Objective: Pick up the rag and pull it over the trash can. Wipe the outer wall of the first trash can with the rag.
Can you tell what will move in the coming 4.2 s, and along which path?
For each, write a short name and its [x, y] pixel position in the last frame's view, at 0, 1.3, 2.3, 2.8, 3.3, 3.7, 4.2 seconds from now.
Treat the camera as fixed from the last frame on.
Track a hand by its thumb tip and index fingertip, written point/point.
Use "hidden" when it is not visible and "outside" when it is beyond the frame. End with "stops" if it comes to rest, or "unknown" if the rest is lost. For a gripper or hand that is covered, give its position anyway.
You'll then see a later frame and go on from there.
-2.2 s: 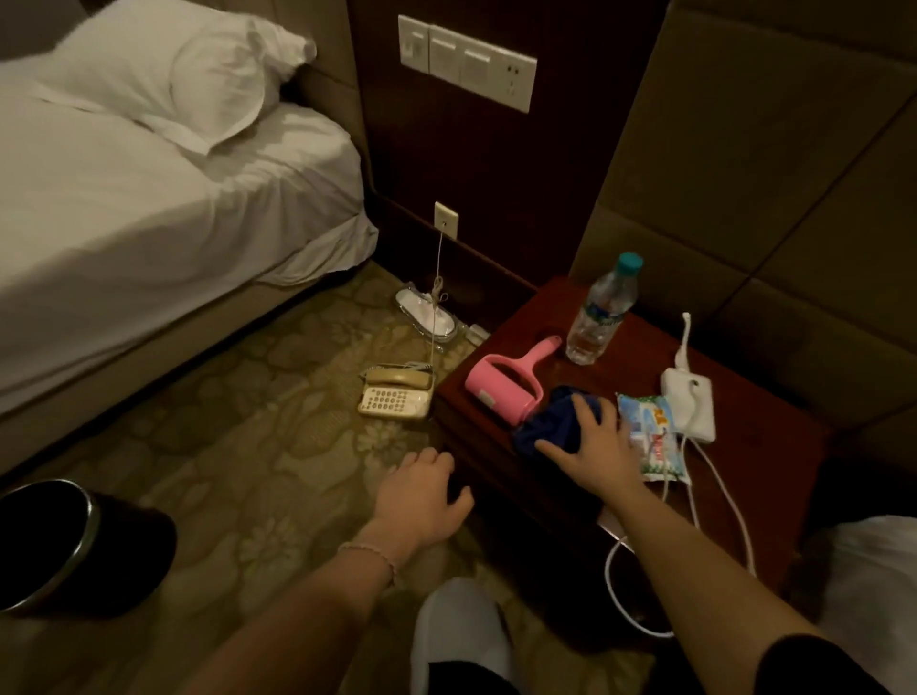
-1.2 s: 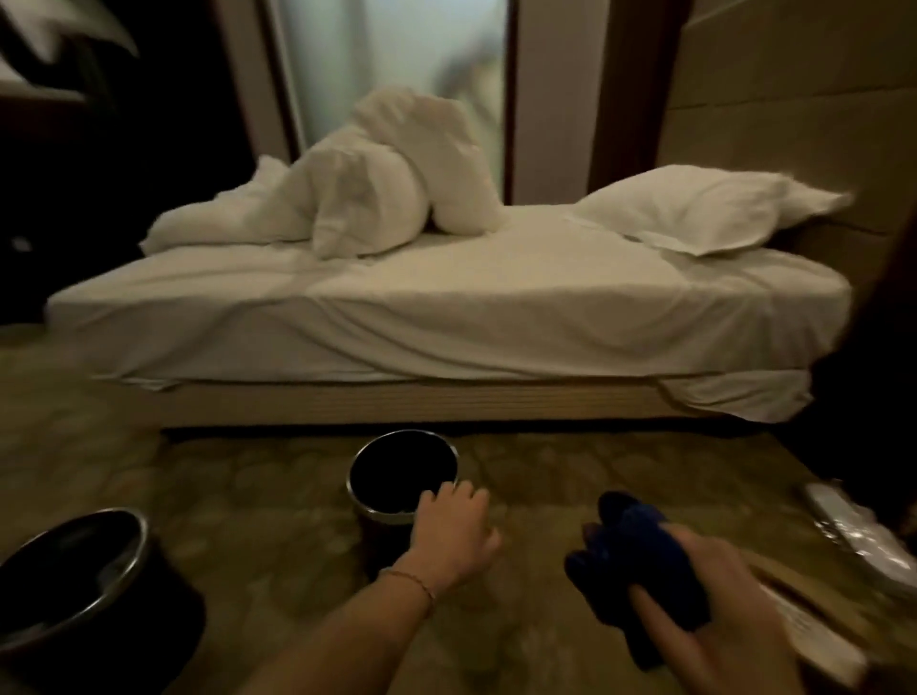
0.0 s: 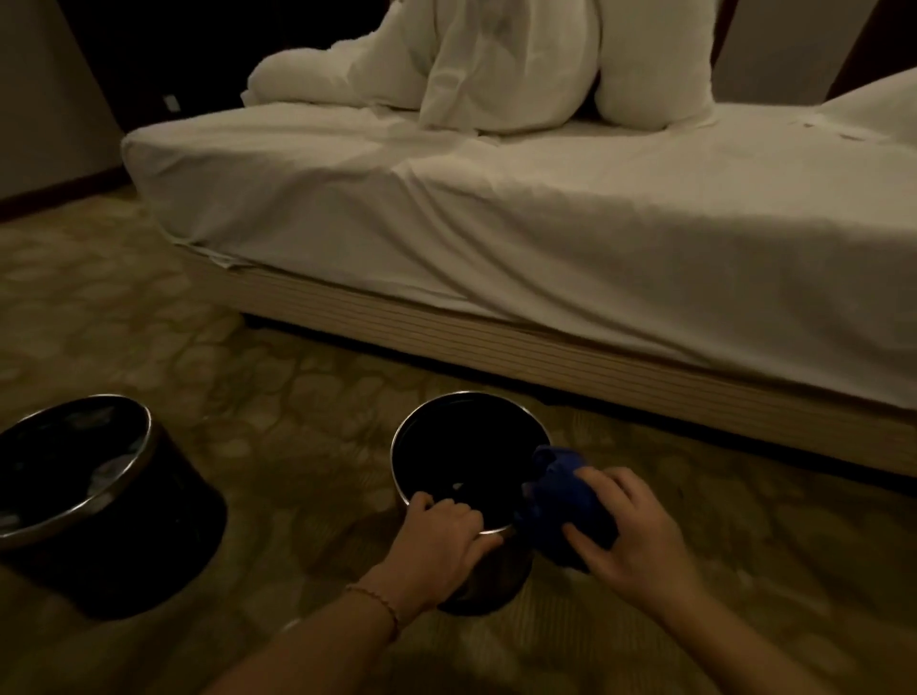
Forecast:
dark blue rag: [562, 504] outside outside outside outside outside outside
black trash can with silver rim: [470, 494] outside outside outside outside outside outside
left hand: [498, 529]/[474, 532] outside [362, 606]/[301, 650] [340, 594]/[327, 639] [345, 617]/[289, 665] [353, 578]/[302, 646] [380, 607]/[333, 616]
right hand: [565, 530]/[572, 476] outside outside outside outside outside outside

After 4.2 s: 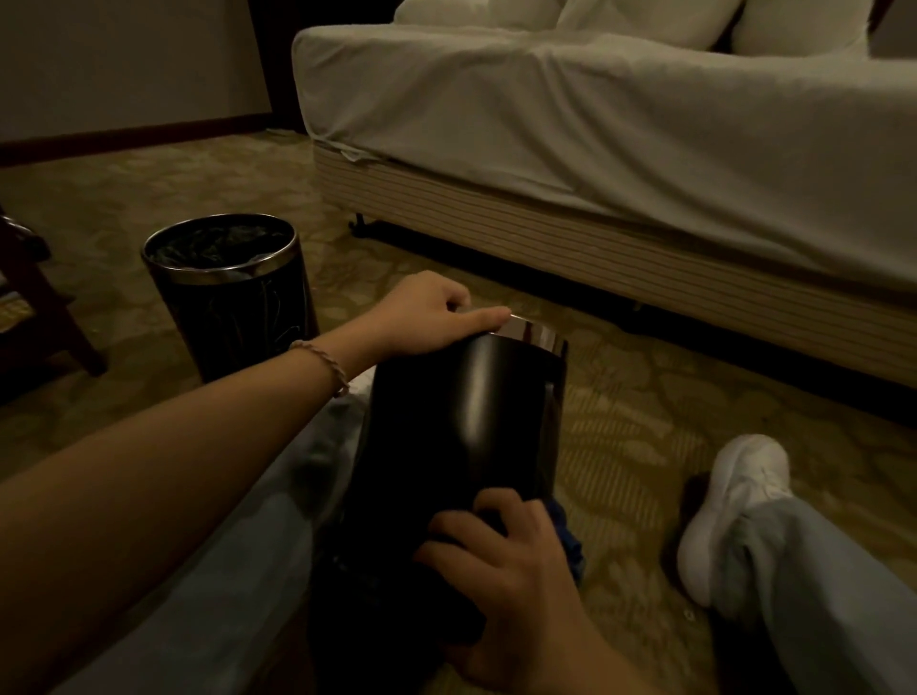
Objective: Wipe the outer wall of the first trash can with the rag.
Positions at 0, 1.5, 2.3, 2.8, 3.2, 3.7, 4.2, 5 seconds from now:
dark blue rag: [559, 545] [536, 479] [530, 434] [542, 410] [513, 471] [521, 449] [542, 490] [506, 485]
black trash can with silver rim: [451, 473] [495, 472] [493, 472] [488, 473] [490, 473] [475, 471] [473, 481] [499, 491]
left hand: [506, 309]/[456, 330] [534, 292]/[474, 343] [517, 290]/[490, 353] [507, 296]/[471, 349] [505, 297]/[483, 357] [499, 303]/[443, 346] [537, 345]/[481, 355] [424, 373]/[436, 426]
right hand: [413, 619]/[411, 550] [474, 530]/[473, 457] [506, 454]/[538, 410] [483, 443]/[504, 400] [473, 504]/[487, 471] [501, 451]/[522, 426] [499, 516]/[519, 486] [465, 507]/[488, 470]

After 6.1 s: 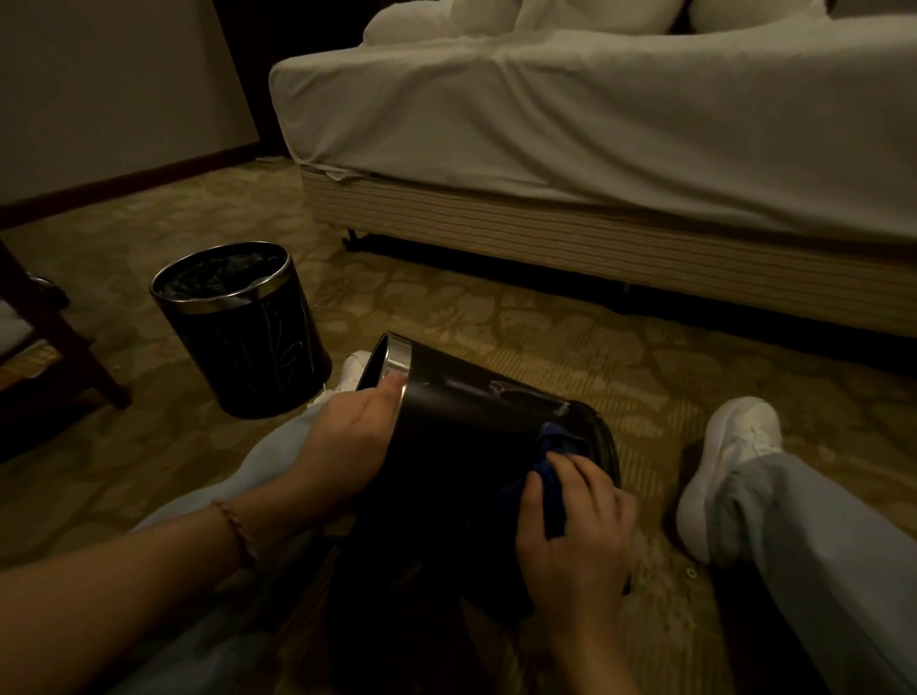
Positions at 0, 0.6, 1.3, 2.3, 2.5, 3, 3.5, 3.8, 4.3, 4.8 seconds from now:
dark blue rag: [545, 480] [461, 456] [457, 446] [542, 462] [556, 466] [518, 450] [547, 455] [538, 459] [466, 436] [504, 453]
black trash can with silver rim: [480, 459] [489, 457] [489, 448] [495, 453] [493, 454] [483, 455] [507, 430] [515, 437] [510, 452] [505, 453]
left hand: [395, 373]/[411, 417] [437, 428]/[458, 481] [439, 419]/[461, 423] [413, 345]/[428, 393] [406, 378]/[408, 387] [394, 393]/[392, 369] [415, 371]/[432, 410] [431, 375]/[458, 375] [429, 348]/[469, 393] [422, 361]/[452, 393]
right hand: [537, 479]/[551, 458] [438, 502]/[453, 460] [429, 491]/[446, 450] [533, 469]/[543, 444] [542, 455]/[549, 436] [506, 462]/[516, 437] [526, 471]/[543, 444] [512, 482]/[532, 452] [453, 476]/[459, 436] [486, 472]/[495, 442]

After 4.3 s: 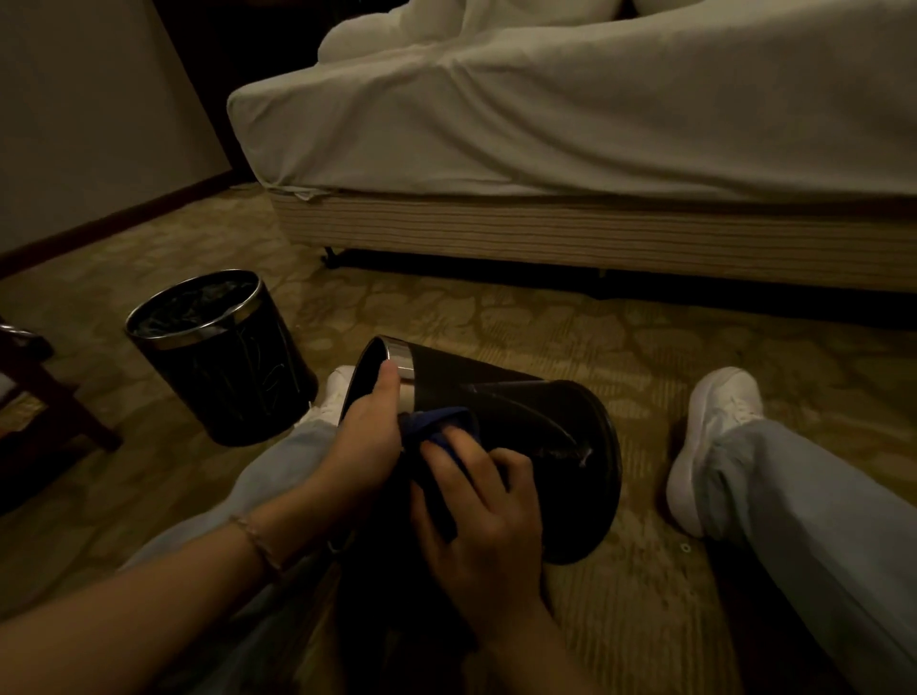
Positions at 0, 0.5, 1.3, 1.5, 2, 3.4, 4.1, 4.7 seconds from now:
dark blue rag: [433, 438] [473, 450] [557, 459] [537, 461] [449, 451] [520, 457] [569, 472] [453, 456]
black trash can with silver rim: [480, 449] [476, 450] [467, 453] [462, 459] [489, 461] [475, 464] [470, 466] [494, 462]
left hand: [389, 356]/[434, 395] [384, 369]/[419, 397] [404, 387]/[433, 396] [386, 397]/[400, 388] [410, 407]/[434, 453] [387, 433]/[394, 423] [376, 352]/[395, 374] [421, 399]/[459, 459]
right hand: [421, 479]/[427, 439] [457, 471]/[465, 440] [543, 446]/[555, 432] [520, 460]/[533, 442] [429, 489]/[444, 457] [512, 459]/[517, 439] [557, 471]/[565, 452] [430, 497]/[445, 462]

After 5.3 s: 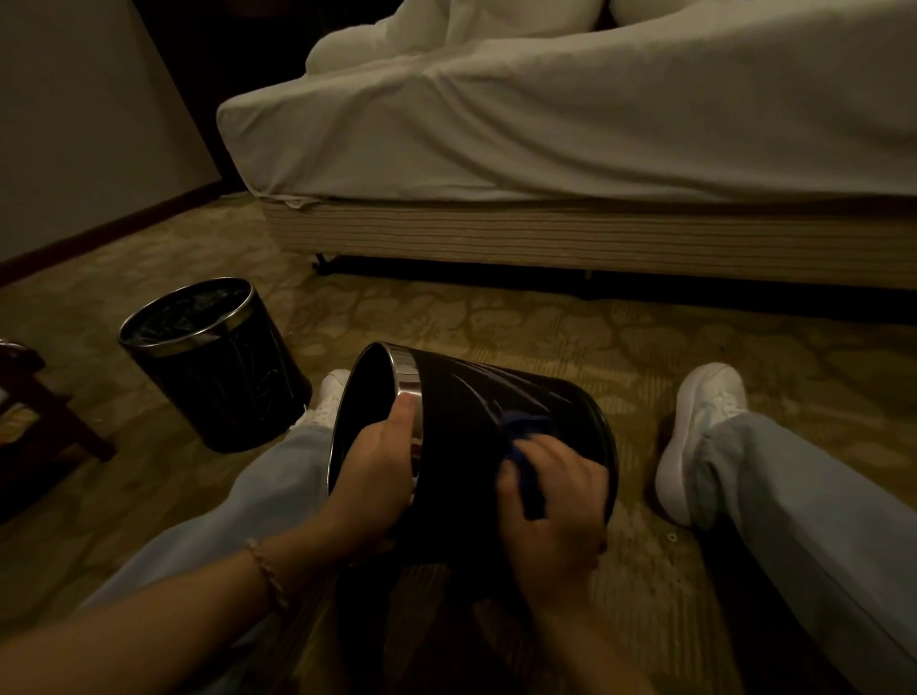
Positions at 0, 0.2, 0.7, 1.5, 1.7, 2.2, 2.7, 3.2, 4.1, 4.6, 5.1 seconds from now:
dark blue rag: [524, 456] [432, 442] [506, 446] [568, 460] [559, 465] [531, 466] [446, 478] [533, 452] [577, 472] [448, 439] [579, 461]
black trash can with silver rim: [473, 453] [475, 457] [473, 457] [468, 460] [461, 457] [451, 473] [488, 450] [475, 458] [473, 462] [490, 468] [475, 473]
left hand: [409, 390]/[453, 440] [402, 408]/[435, 442] [388, 413]/[399, 462] [411, 432]/[427, 443] [372, 341]/[394, 376] [350, 360]/[365, 387] [400, 374]/[424, 410] [386, 388]/[414, 410] [402, 408]/[439, 440] [415, 433]/[446, 468] [422, 450]/[455, 475]
right hand: [510, 463]/[519, 444] [418, 477]/[427, 443] [494, 455]/[501, 434] [567, 453]/[569, 438] [550, 462]/[556, 447] [519, 465]/[528, 444] [424, 518]/[437, 487] [524, 452]/[532, 431] [591, 430]/[591, 418] [443, 450]/[449, 422] [582, 429]/[583, 417]

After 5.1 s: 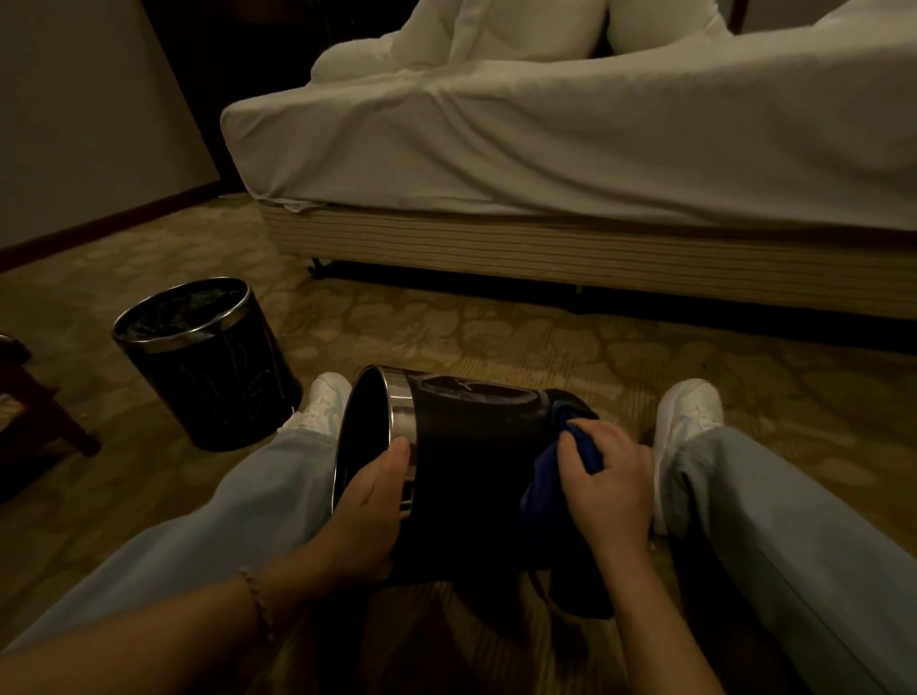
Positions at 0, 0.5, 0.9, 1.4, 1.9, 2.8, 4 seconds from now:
dark blue rag: [562, 467] [538, 460] [501, 451] [435, 454] [522, 474] [541, 459] [553, 465]
black trash can with silver rim: [461, 473] [448, 476] [457, 450] [446, 447] [433, 449] [441, 461] [442, 460]
left hand: [411, 449]/[442, 474] [344, 351]/[391, 393] [366, 368]/[389, 393] [409, 397]/[419, 442] [353, 384]/[389, 419] [353, 389]/[387, 420] [376, 339]/[411, 377]
right hand: [565, 436]/[567, 425] [534, 453]/[537, 436] [486, 454]/[496, 433] [416, 487]/[432, 456] [509, 474]/[515, 457] [536, 454]/[536, 441] [552, 454]/[553, 442]

